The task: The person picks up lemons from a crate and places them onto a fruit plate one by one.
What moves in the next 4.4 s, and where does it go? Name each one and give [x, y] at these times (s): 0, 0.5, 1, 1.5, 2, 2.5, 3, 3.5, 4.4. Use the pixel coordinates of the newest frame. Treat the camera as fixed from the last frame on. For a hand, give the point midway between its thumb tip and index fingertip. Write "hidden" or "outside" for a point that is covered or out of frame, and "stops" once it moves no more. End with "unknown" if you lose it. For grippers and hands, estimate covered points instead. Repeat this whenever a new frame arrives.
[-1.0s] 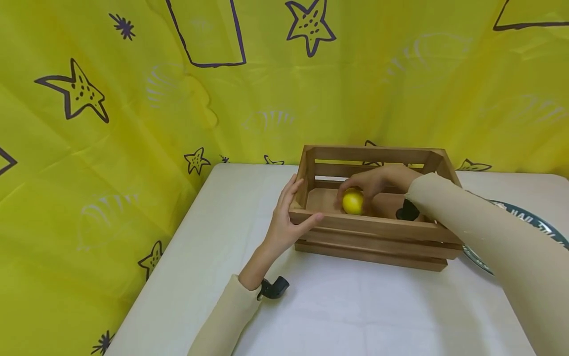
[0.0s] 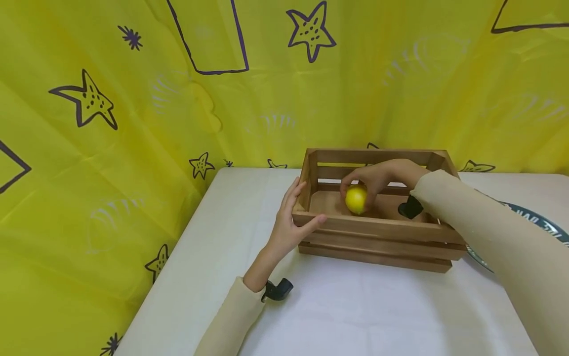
yellow lemon: [357, 200] [361, 186] [380, 177] [427, 164] [492, 169] [521, 201] [519, 236] [510, 241] [500, 246]
right hand: [360, 205] [365, 194] [382, 182] [429, 169] [495, 175] [524, 204] [524, 239] [513, 245] [501, 249]

